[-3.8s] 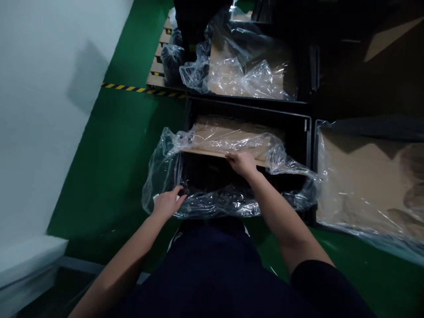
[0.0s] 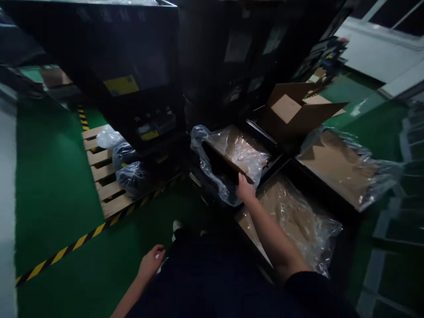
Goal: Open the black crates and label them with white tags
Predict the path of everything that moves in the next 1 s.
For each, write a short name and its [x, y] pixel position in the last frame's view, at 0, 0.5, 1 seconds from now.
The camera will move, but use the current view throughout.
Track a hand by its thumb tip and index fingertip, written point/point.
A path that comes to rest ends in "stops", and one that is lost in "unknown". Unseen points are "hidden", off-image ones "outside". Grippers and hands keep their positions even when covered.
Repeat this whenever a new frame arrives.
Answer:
brown cardboard sheet: [233, 154] [231, 152] [223, 162]
small white tags: [158, 256] [171, 200] [185, 186]
left hand: [162, 250]/[163, 249] [176, 196]/[176, 196] [202, 194]/[206, 179]
right hand: [238, 187]/[240, 174] [235, 183]/[241, 176] [248, 217]/[242, 219]

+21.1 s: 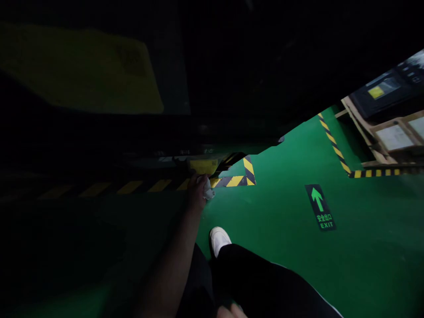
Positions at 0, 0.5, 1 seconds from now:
small white tags: [208, 189] [188, 185] [130, 173]

